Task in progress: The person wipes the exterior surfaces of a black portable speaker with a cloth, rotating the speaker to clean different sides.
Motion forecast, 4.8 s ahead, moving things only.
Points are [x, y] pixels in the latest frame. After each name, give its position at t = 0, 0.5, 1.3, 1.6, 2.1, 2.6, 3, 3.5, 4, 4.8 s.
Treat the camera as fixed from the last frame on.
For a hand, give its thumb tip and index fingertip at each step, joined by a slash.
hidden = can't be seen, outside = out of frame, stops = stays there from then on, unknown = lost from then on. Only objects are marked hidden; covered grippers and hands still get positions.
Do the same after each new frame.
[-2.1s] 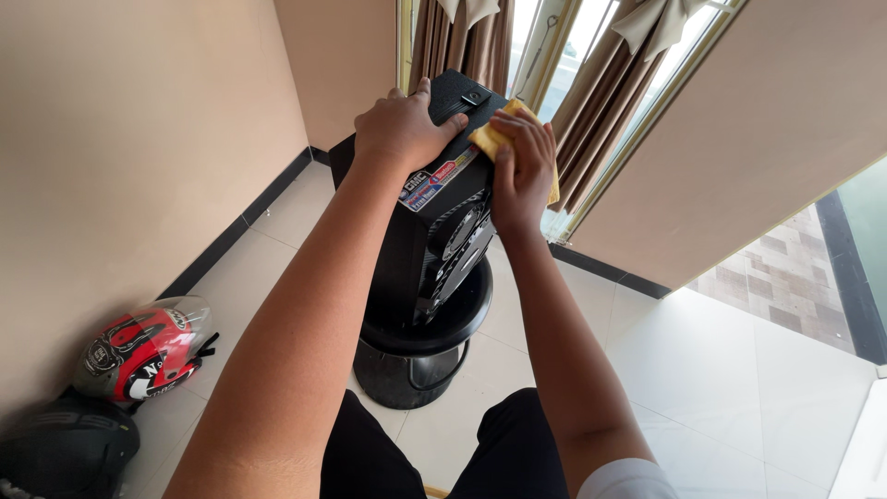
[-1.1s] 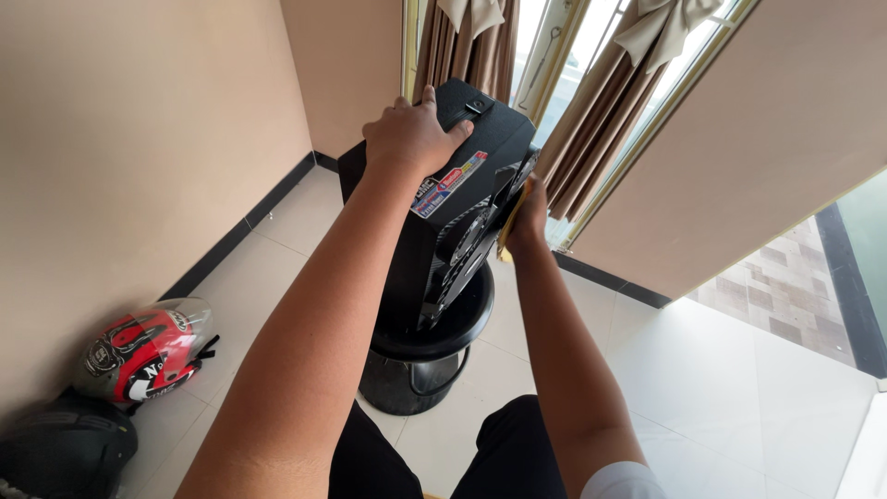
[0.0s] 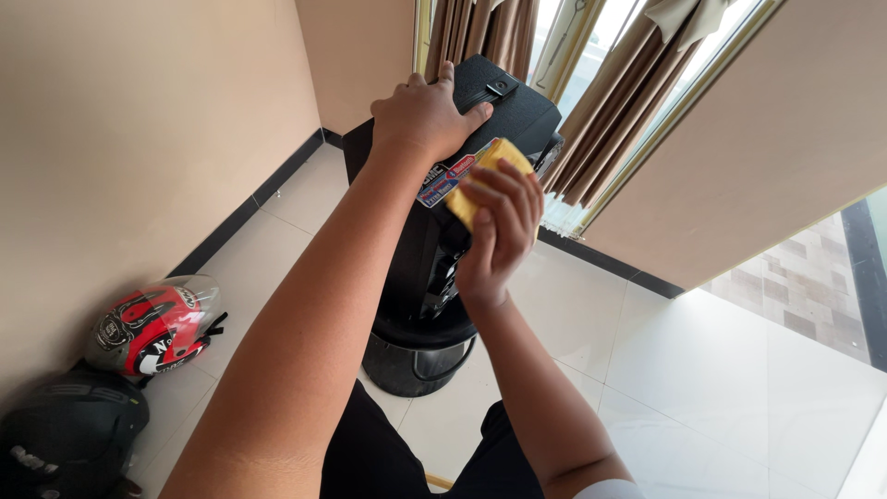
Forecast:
yellow cloth: [488, 183] [495, 187] [518, 221] [538, 192] [548, 137] [467, 229] [495, 173] [537, 117] [515, 226] [524, 164]
right hand: [486, 204]/[462, 184] [482, 200]/[476, 167] [540, 179]/[515, 180] [562, 152]/[533, 151] [538, 122]/[522, 104] [427, 266]/[412, 226] [482, 194]/[506, 160] [559, 104]/[538, 92] [544, 171]/[517, 178] [506, 169]/[489, 145]

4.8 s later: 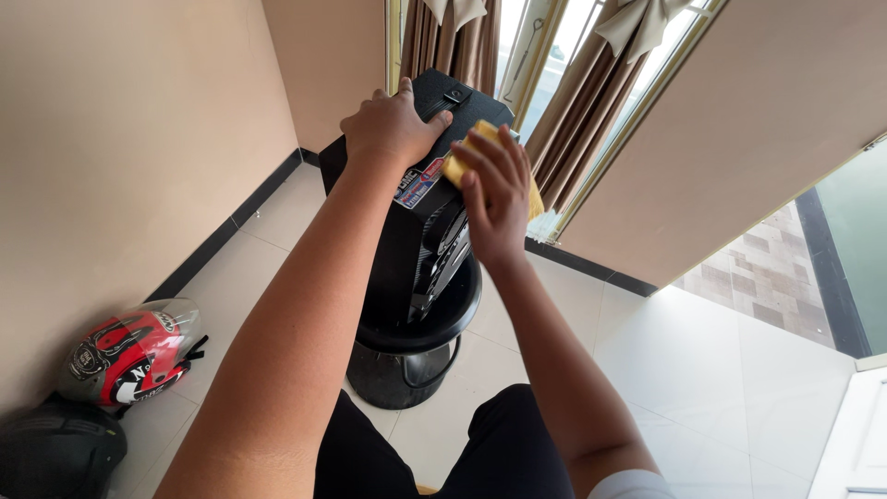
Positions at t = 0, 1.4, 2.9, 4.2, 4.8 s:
black portable speaker: [419, 198] [414, 197] [414, 201] [426, 209] [437, 211]
yellow cloth: [488, 166] [444, 240] [493, 168] [474, 185] [491, 171]
left hand: [448, 118]/[400, 80] [449, 119]/[410, 83] [450, 121]/[408, 81] [437, 112]/[386, 85] [449, 125]/[409, 105]
right hand: [471, 171]/[456, 151] [453, 224]/[490, 188] [484, 186]/[515, 153] [449, 206]/[455, 176] [486, 174]/[490, 149]

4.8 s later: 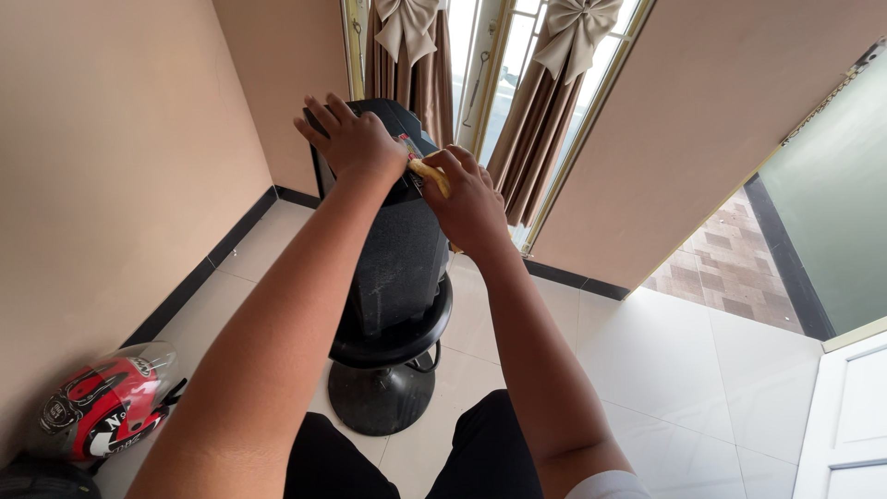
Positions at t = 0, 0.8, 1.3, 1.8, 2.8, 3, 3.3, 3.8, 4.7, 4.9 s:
yellow cloth: [434, 180] [447, 155] [432, 239] [415, 257] [444, 201] [409, 230] [440, 240] [428, 263] [443, 224] [417, 226]
left hand: [397, 145]/[361, 131] [380, 107]/[337, 91] [384, 121]/[340, 98] stops
right hand: [428, 182]/[431, 161] [440, 155]/[443, 141] [439, 245]/[458, 219] [419, 264]/[443, 230] [441, 215]/[466, 181] [386, 259]/[413, 218] [434, 247]/[459, 224] [417, 275]/[443, 248] [434, 234]/[462, 212] [399, 242]/[435, 209]

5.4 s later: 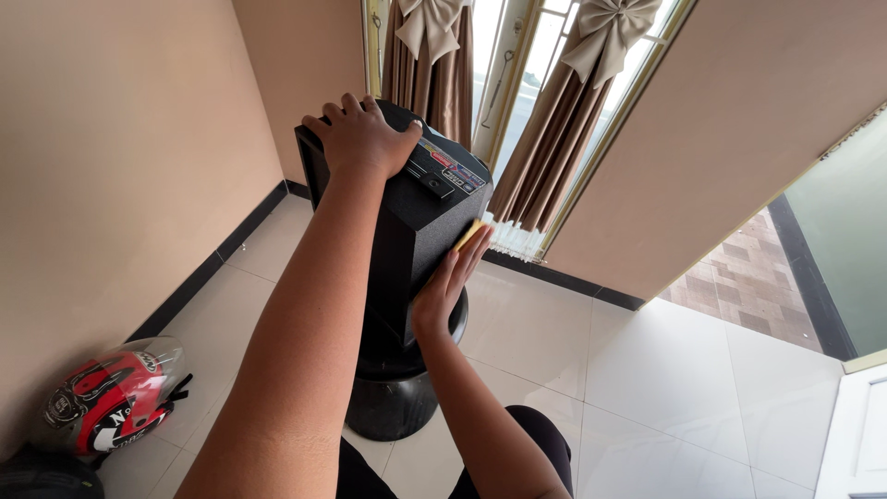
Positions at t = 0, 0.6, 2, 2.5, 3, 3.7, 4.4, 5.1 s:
yellow cloth: [466, 240] [446, 267] [471, 232] [434, 273] [435, 223] [457, 203] [446, 222] [422, 235]
right hand: [459, 249]/[488, 224] [448, 263]/[478, 240] [475, 241]/[499, 220] [429, 283]/[459, 250] [412, 254]/[449, 207] [438, 230]/[474, 189] [428, 240]/[465, 199] [401, 256]/[452, 216]

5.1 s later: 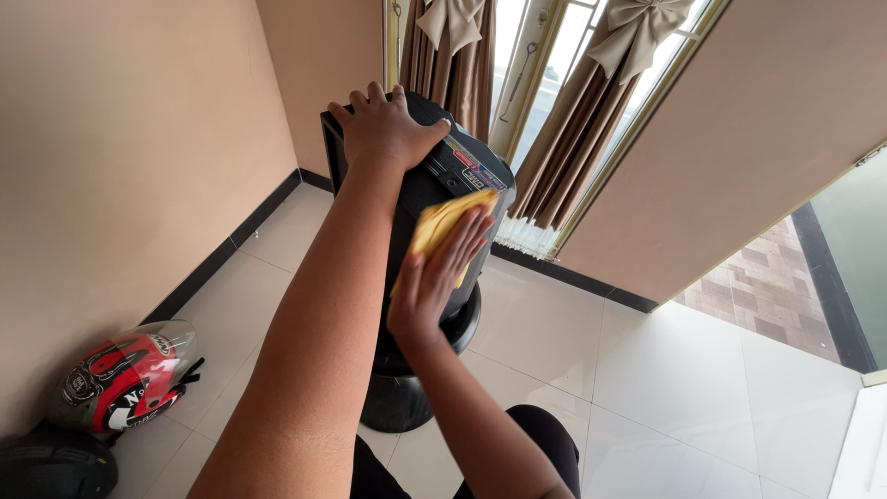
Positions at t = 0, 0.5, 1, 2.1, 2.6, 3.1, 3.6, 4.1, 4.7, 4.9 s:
yellow cloth: [443, 234] [498, 216] [449, 270] [456, 229] [499, 211] [465, 264] [453, 251] [490, 203] [499, 206] [448, 249]
right hand: [421, 255]/[474, 215] [485, 230]/[528, 205] [437, 287]/[477, 250] [437, 251]/[481, 211] [484, 225]/[524, 195] [462, 267]/[496, 242] [427, 277]/[474, 238] [472, 227]/[514, 192] [482, 228]/[524, 194] [428, 276]/[473, 232]

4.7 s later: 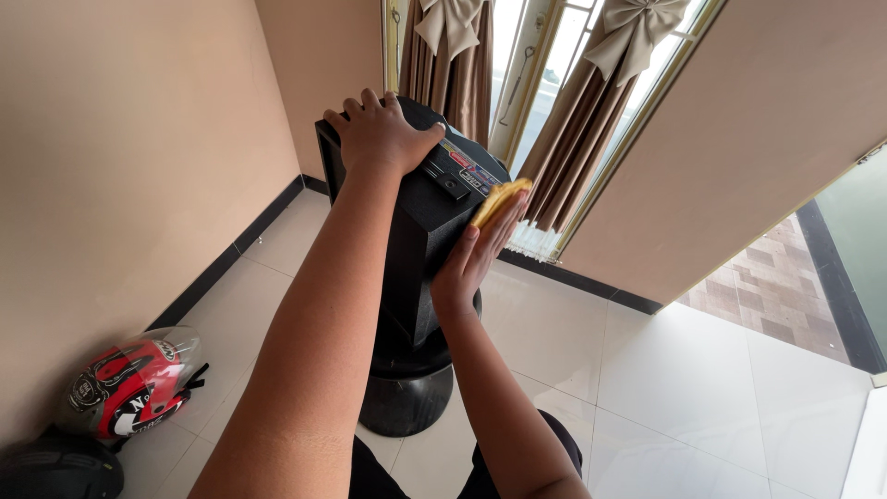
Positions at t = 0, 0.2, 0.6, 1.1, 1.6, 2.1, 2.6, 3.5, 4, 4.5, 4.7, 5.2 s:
yellow cloth: [495, 207] [445, 249] [499, 217] [472, 264] [444, 256] [494, 196] [482, 240] [491, 205] [479, 260] [447, 291] [480, 258] [456, 286]
left hand: [439, 133]/[384, 93] [437, 130]/[384, 93] [437, 133]/[385, 95] [439, 131]/[387, 91] [440, 133]/[389, 92] [439, 132]/[385, 92] [436, 132]/[382, 96] [434, 124]/[371, 94] [434, 125]/[370, 98] stops
right hand: [478, 228]/[520, 194] [425, 276]/[469, 232] [486, 231]/[522, 206] [470, 266]/[501, 245] [412, 283]/[449, 241] [478, 215]/[514, 181] [474, 252]/[505, 227] [480, 225]/[511, 191] [476, 262]/[498, 245] [449, 296]/[474, 267] [480, 262]/[494, 250] [455, 289]/[475, 269]

